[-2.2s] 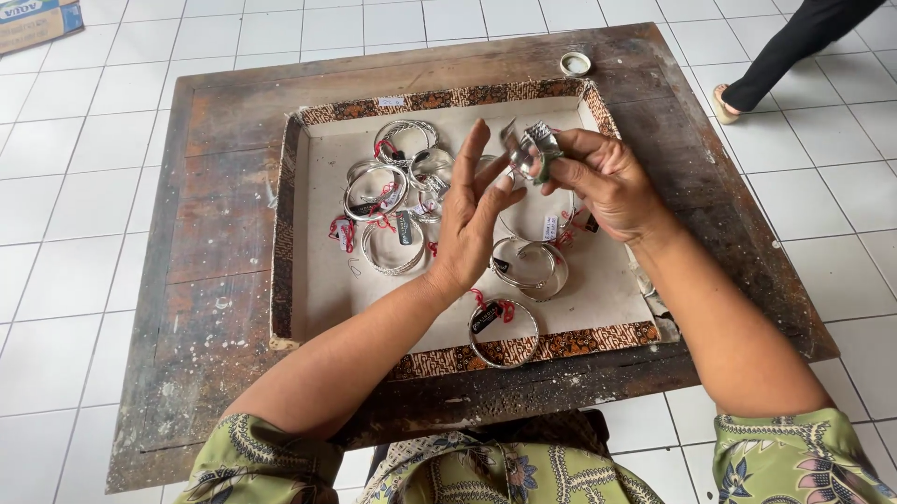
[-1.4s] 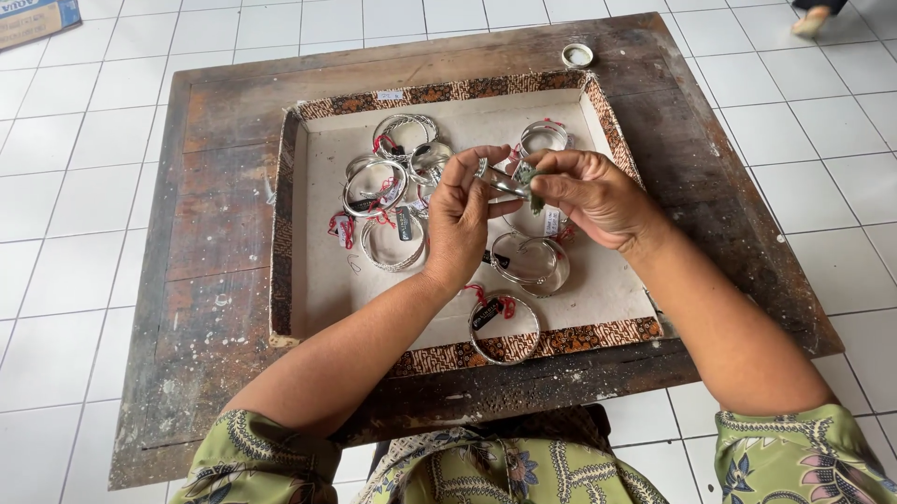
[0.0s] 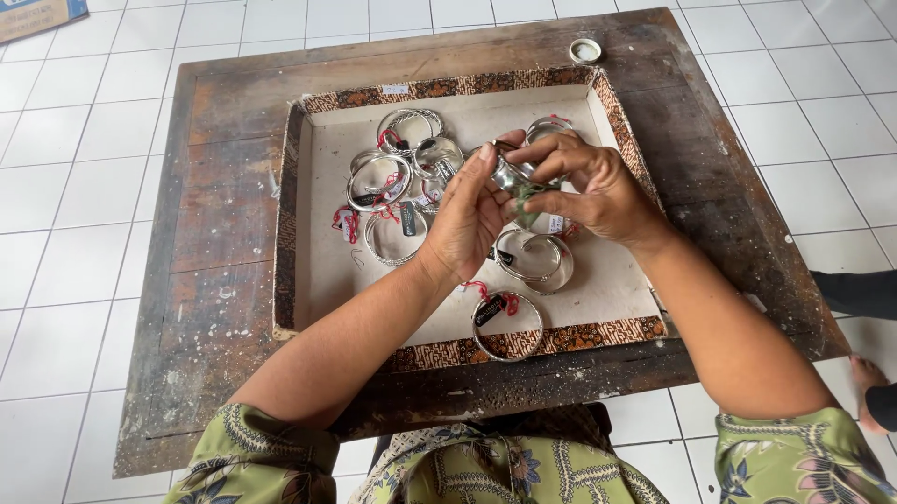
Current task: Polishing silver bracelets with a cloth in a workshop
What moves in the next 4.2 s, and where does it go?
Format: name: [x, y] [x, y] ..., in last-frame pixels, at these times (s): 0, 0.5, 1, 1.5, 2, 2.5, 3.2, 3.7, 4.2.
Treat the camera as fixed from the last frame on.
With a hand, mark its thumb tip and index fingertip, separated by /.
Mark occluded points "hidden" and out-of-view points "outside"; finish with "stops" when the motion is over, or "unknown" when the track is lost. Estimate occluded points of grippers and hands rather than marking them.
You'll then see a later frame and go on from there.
wide silver cuff bracelet: [510, 174] [525, 176] [539, 182] [528, 178] [510, 186] [500, 197] [507, 191] [520, 191] [545, 175]
green polishing cloth: [527, 203] [516, 202] [512, 194] [512, 202] hidden hidden [548, 221] [511, 211] [527, 201]
left hand: [488, 152]/[515, 135] [505, 162]/[520, 132] [505, 162]/[522, 138] [482, 134]/[535, 125] [477, 143]/[540, 154] [491, 144]/[524, 134] [478, 133]/[539, 136] [476, 169]/[513, 161] [508, 174]/[514, 161]
right hand: [526, 204]/[535, 194] [514, 207]/[536, 203] [508, 206]/[537, 203] [508, 226]/[524, 123] [507, 238]/[513, 156] [500, 243]/[520, 183] [524, 228]/[529, 196] [493, 235]/[533, 206] [519, 192]/[538, 167]

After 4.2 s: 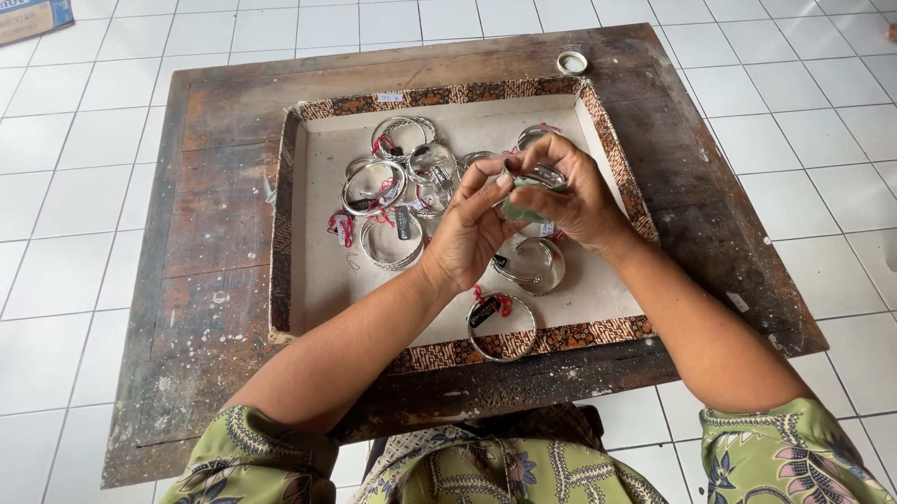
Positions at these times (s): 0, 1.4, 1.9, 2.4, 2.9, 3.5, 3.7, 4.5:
wide silver cuff bracelet: [537, 179] [514, 165] [512, 195] [522, 194] [523, 190] [531, 198] [544, 201] [535, 200]
green polishing cloth: [520, 204] [549, 155] [515, 194] [515, 174] [514, 168] [517, 191] [522, 208] [517, 210]
left hand: [502, 178]/[507, 166] [521, 198]/[498, 128] [536, 224]/[537, 149] [529, 202]/[519, 166] [525, 197]/[522, 177] [550, 225]/[561, 160] [539, 219]/[579, 174] [532, 225]/[571, 161]
right hand: [513, 195]/[531, 171] [549, 155]/[548, 132] [503, 196]/[518, 179] [523, 176]/[531, 150] [529, 172]/[529, 156] [517, 174]/[535, 164] [517, 181]/[527, 166] [511, 187]/[519, 180]

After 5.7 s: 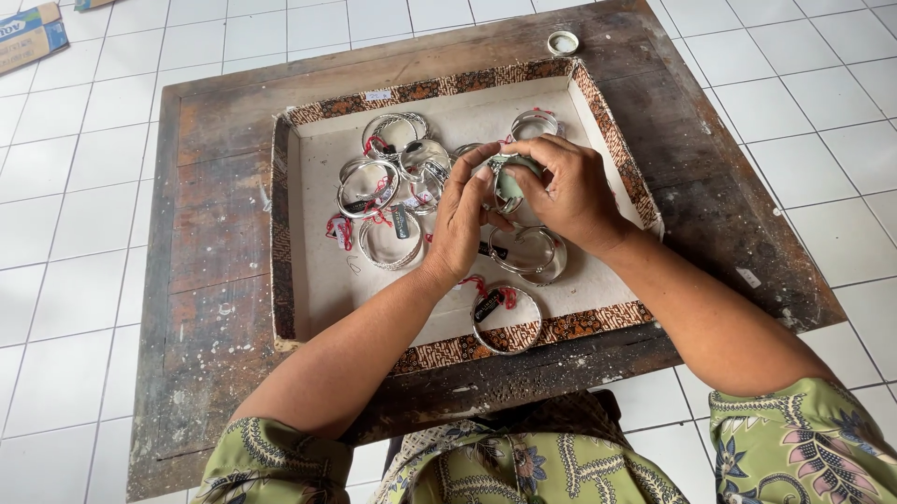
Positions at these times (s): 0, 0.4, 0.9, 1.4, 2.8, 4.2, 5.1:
wide silver cuff bracelet: [506, 186] [505, 185] [518, 165] [504, 167] [503, 155] [495, 161] [525, 184]
green polishing cloth: [512, 178] [511, 168] [529, 154] [525, 173] [562, 124] [551, 128] [505, 167]
left hand: [483, 175]/[494, 149] [485, 172]/[491, 146] [520, 184]/[498, 132] [527, 192]/[491, 133] [507, 175]/[477, 134] [471, 167]/[466, 130] [540, 207]/[506, 140]
right hand: [507, 160]/[501, 150] [513, 152]/[515, 157] [525, 138]/[531, 122] [530, 160]/[525, 149] [561, 108]/[560, 116] [551, 115]/[551, 119] [497, 178]/[502, 134]

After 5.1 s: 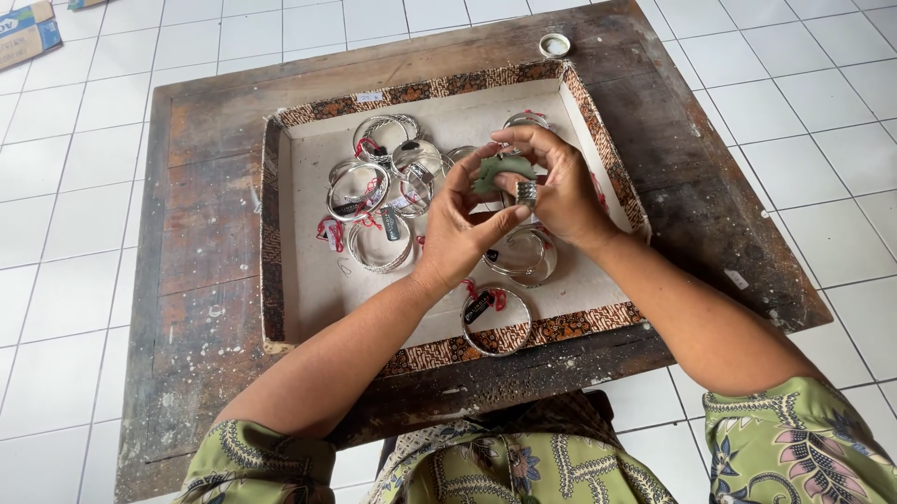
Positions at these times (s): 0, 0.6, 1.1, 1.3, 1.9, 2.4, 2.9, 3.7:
wide silver cuff bracelet: [517, 188] [495, 190] [507, 187] [510, 188] [511, 187] [503, 187] stops
green polishing cloth: [498, 171] [488, 167] [497, 163] [485, 177] [495, 179] [494, 169] [491, 159] [479, 175]
left hand: [532, 211]/[498, 144] [494, 182]/[493, 170] [513, 199]/[496, 152] [524, 222]/[498, 143] [510, 221]/[526, 150] [507, 195]/[483, 143] [481, 177]/[484, 152] [498, 221]/[492, 145]
right hand: [489, 181]/[494, 138] [507, 166]/[501, 162] [502, 163]/[525, 156] [496, 174]/[520, 172] [483, 189]/[491, 169] [505, 168]/[491, 146] [507, 162]/[500, 154] [491, 180]/[515, 160]

